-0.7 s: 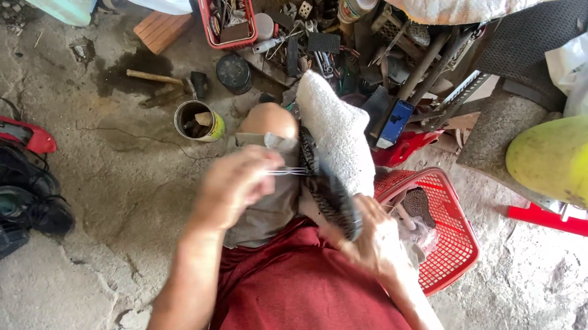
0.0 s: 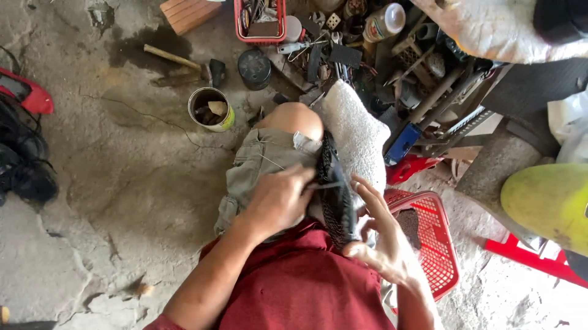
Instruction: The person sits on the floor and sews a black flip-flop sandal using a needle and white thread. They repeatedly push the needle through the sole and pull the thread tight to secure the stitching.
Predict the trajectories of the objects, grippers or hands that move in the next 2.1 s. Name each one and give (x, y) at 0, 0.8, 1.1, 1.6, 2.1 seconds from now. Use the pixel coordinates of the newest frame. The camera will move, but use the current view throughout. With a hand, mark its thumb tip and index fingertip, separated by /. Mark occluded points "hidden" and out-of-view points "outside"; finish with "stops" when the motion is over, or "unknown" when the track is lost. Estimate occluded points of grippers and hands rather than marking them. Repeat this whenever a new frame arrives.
black flip-flop sandal: (336, 191) (362, 186) stops
metal sewing needle (awl): (323, 186) (344, 183) (363, 193) (358, 177) (363, 187)
left hand: (314, 188)/(317, 174) (330, 188)/(334, 175) (357, 198)/(358, 169) (351, 177)/(351, 168) (331, 214)/(352, 179)
right hand: (354, 251)/(355, 183) (374, 223)/(368, 207) (388, 228)/(382, 211) (378, 220)/(368, 210) (384, 236)/(394, 214)

